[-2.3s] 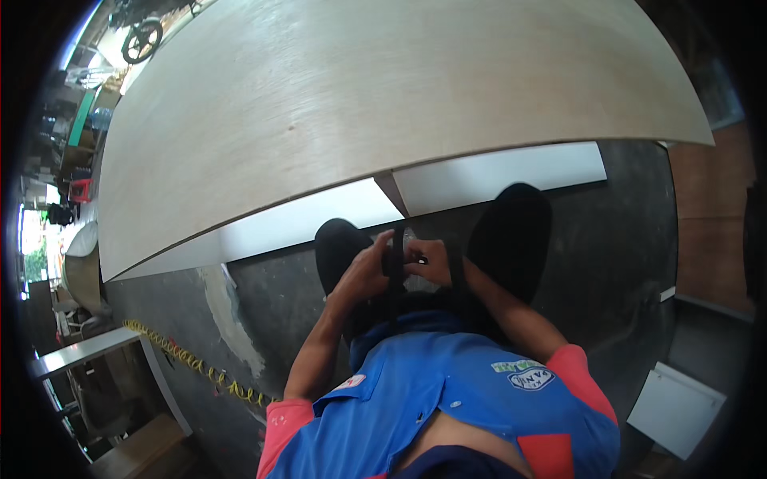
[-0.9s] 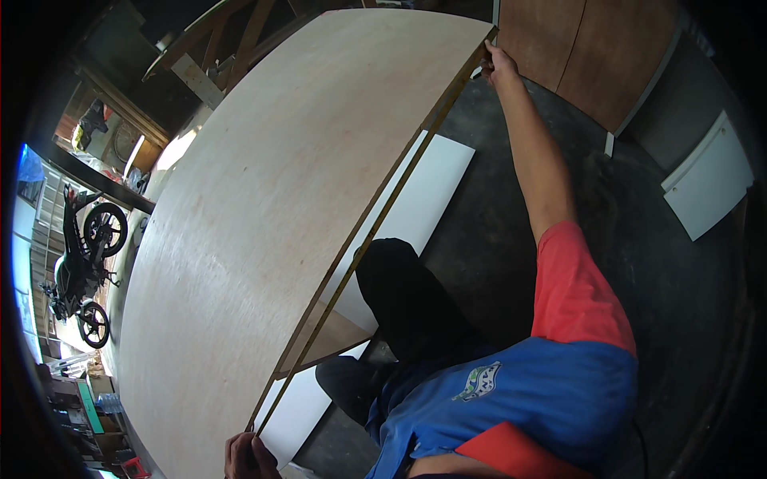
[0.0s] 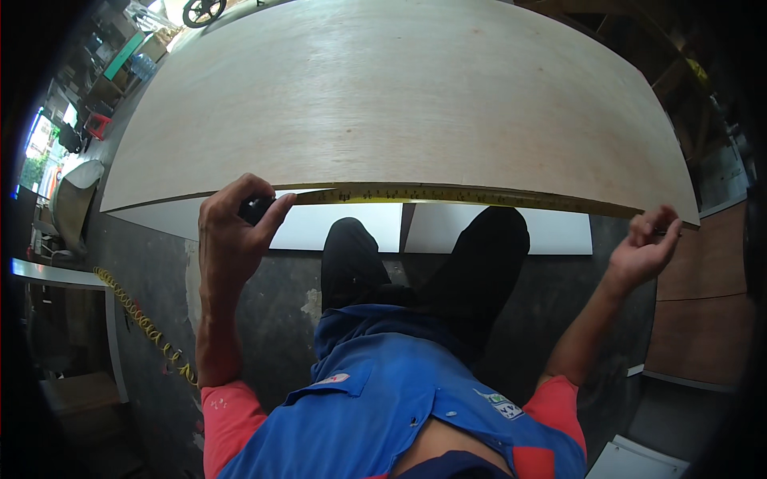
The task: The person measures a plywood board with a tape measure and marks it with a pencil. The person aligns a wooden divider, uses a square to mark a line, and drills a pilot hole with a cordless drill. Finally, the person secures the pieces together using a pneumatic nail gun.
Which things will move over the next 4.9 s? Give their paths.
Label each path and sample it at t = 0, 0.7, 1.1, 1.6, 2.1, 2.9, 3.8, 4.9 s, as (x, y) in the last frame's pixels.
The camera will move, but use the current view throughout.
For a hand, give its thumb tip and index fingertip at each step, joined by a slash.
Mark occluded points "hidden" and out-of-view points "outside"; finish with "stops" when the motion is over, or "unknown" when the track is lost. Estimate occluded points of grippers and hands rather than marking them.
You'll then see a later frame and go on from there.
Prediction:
black tape measure with yellow blade: (255, 207) (278, 195) (280, 201) (285, 199) (288, 195) (281, 198) (293, 249) (244, 117)
pencil: hidden (469, 195) (466, 196) (455, 198) (454, 194) (455, 193) (497, 226) hidden
left hand: (288, 196)/(269, 200) (300, 186)/(279, 189) (302, 189)/(282, 193) (302, 187)/(281, 190) (303, 186)/(285, 189) (302, 188)/(282, 188) (318, 238)/(307, 246) (231, 89)/(210, 63)
right hand: (677, 220)/(661, 199) (455, 192)/(453, 183) (450, 190)/(450, 181) (436, 186)/(433, 183) (438, 184)/(433, 180) (439, 185)/(434, 181) (485, 231)/(492, 227) unknown

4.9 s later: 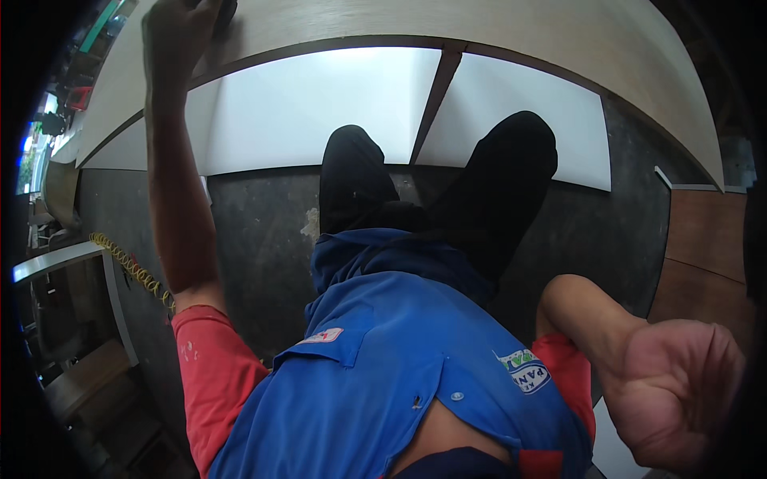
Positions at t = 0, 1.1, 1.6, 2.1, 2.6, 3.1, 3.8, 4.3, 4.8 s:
wooden divider panel: (434, 103) (434, 103) (434, 103) (430, 101) (430, 105) (431, 94) (435, 97) (424, 106) (459, 79)

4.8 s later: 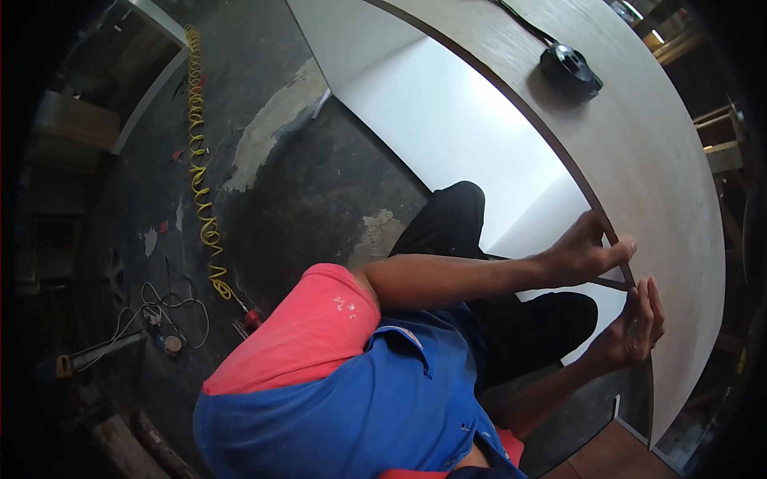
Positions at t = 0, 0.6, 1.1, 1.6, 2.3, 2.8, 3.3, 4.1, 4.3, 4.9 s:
wooden divider panel: (603, 283) (564, 279) stops
small white strip: hidden hidden hidden (465, 285) (465, 285) (459, 270) (479, 271) (488, 269) stops
left hand: (632, 243)/(622, 252) (622, 240)/(622, 240) (631, 235)/(622, 238) (627, 231)/(608, 235) (600, 235)/(603, 227) (603, 240)/(608, 232) (593, 251)/(614, 237) (603, 245)/(622, 242) (626, 235)/(612, 245) (626, 222)/(609, 235)
right hand: (634, 290)/(643, 277) (632, 473)/(667, 442) unknown

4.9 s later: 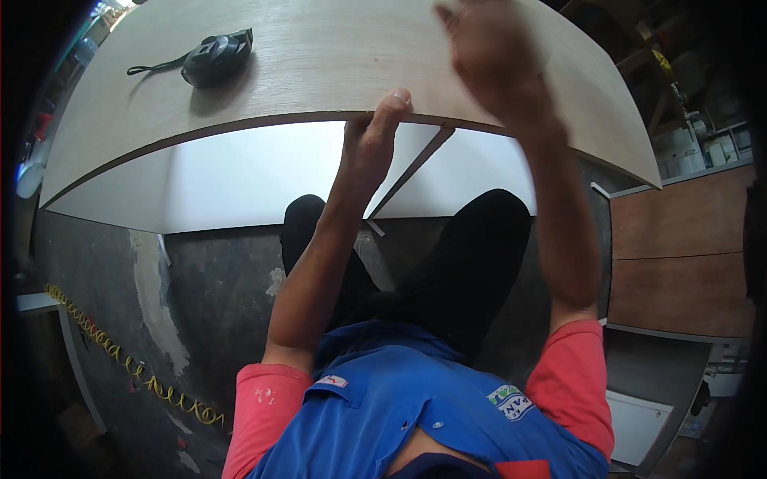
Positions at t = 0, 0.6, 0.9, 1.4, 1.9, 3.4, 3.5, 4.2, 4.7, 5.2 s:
left hand: (395, 91)/(401, 114) (389, 146)/(393, 138) (352, 201)/(356, 193) (283, 285)/(281, 276) (423, 244)/(412, 243) (608, 157)/(593, 139) (606, 157)/(592, 143) (586, 118)/(580, 129) (593, 111)/(594, 130) (560, 61)/(552, 63)
right hand: outside (418, 57)/(422, 39) (391, 103)/(392, 66) (500, 352)/(493, 340) (513, 464)/(509, 463) (653, 206)/(650, 208) (656, 172)/(653, 173) (617, 86)/(614, 88) (547, 16)/(543, 20) (521, 3)/(517, 7)

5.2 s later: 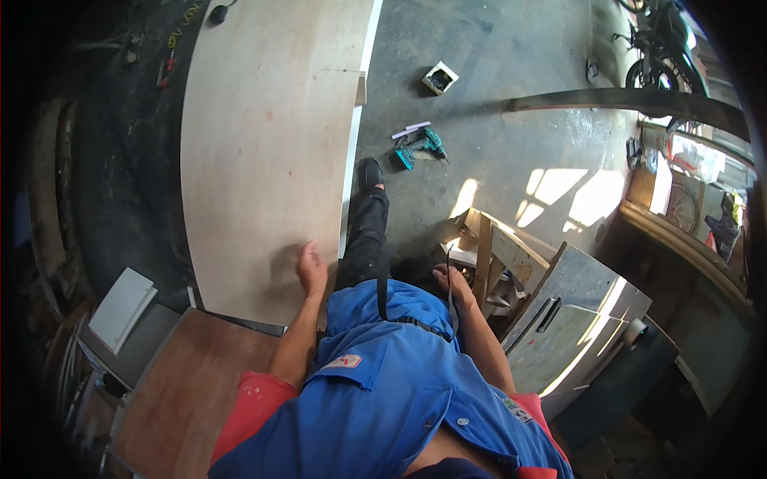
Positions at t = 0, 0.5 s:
left hand: (317, 252)/(314, 241) (383, 271)/(364, 244)
right hand: (433, 270)/(434, 267) (418, 255)/(435, 235)

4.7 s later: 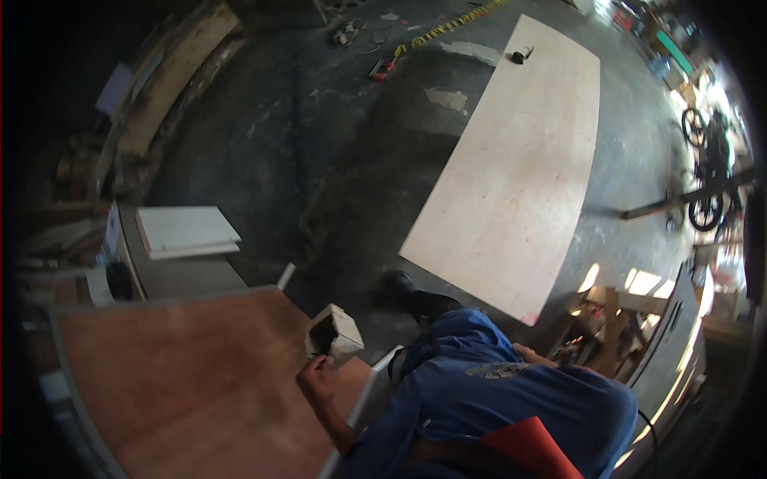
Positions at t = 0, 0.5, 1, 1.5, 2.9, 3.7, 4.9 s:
teal cordless drill: (504, 280) (424, 292) (416, 224) (407, 156) hidden hidden (596, 158)
small cardboard box of screws: (334, 334) (277, 247) (292, 131) (365, 49) (454, 80) stops
left hand: (328, 359)/(323, 357) (264, 259)/(263, 257) (278, 135)/(279, 131) (351, 47)/(353, 46) (466, 90)/(469, 89) (492, 96)/(505, 98) (482, 93)/(496, 103)
right hand: (500, 348)/(502, 348) (410, 316)/(413, 313) (370, 273)/(370, 280) (402, 152)/(403, 164) (389, 170)/(383, 180) (392, 171)/(389, 180) (602, 149)/(598, 159)

